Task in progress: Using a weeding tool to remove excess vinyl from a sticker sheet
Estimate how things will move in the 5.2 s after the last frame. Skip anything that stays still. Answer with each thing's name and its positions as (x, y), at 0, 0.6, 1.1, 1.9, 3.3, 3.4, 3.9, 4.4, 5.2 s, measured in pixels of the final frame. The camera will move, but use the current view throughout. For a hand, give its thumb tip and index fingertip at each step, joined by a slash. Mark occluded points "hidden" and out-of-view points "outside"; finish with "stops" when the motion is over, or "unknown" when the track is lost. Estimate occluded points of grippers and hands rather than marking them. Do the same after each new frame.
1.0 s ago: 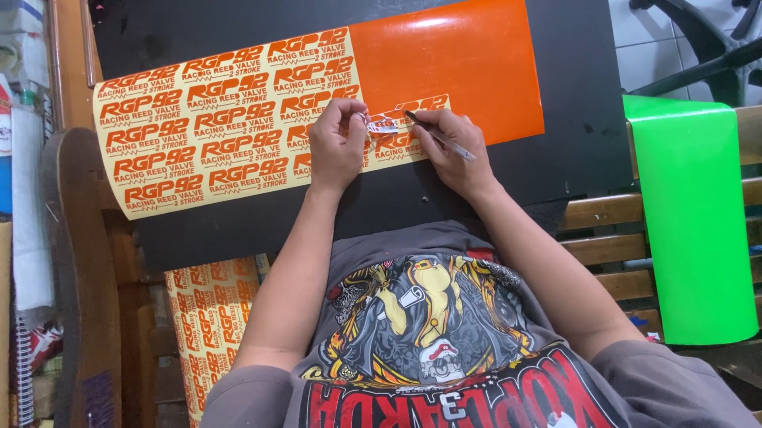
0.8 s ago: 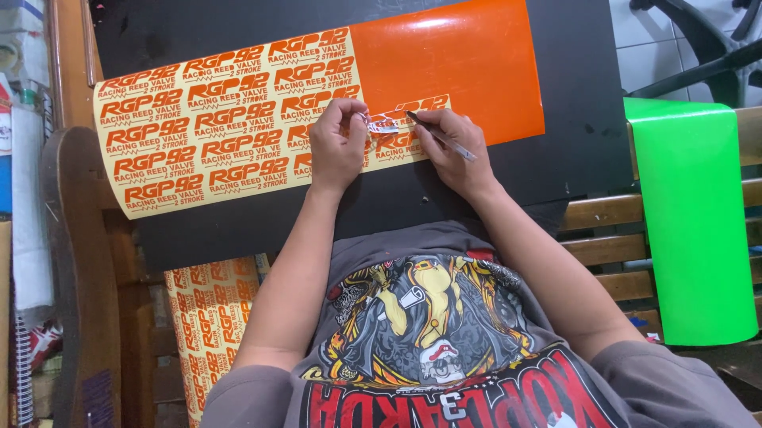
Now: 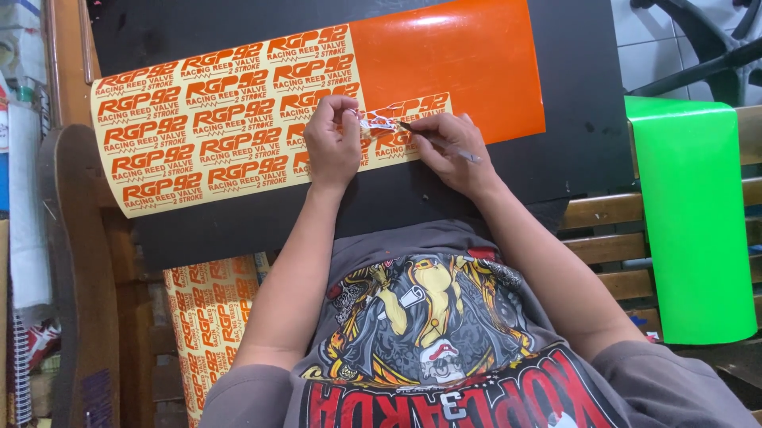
pen-style weeding tool: (441, 143) (436, 136) (431, 142) (434, 138) (422, 144) (423, 144) (417, 144) (417, 144) (448, 136)
strip of excess orange and white vinyl: (379, 121) (373, 122) (368, 121) (363, 121) (339, 118) (339, 119) (332, 117) (314, 125) (406, 128)
left hand: (349, 113)/(358, 108) (342, 112)/(351, 108) (337, 111)/(347, 107) (327, 112)/(338, 108) (296, 109)/(299, 99) (295, 110)/(297, 100) (288, 111)/(287, 100) (272, 107)/(272, 95) (399, 125)/(402, 104)
right hand: (417, 136)/(412, 124) (415, 130)/(409, 117) (408, 138)/(400, 124) (409, 135)/(405, 123) (401, 142)/(395, 129) (401, 142)/(394, 129) (396, 142)/(388, 128) (397, 141)/(389, 126) (425, 123)/(419, 112)

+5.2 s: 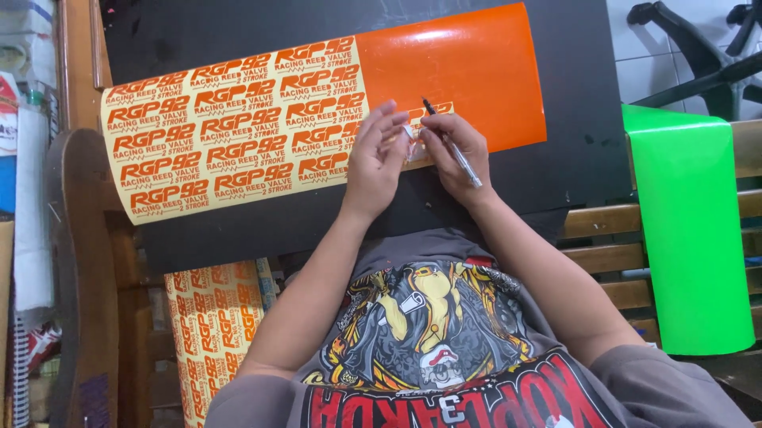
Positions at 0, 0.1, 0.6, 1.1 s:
right hand: (429, 132)/(424, 121) (431, 131)/(427, 120) (410, 149)/(414, 124) (429, 134)/(426, 123)

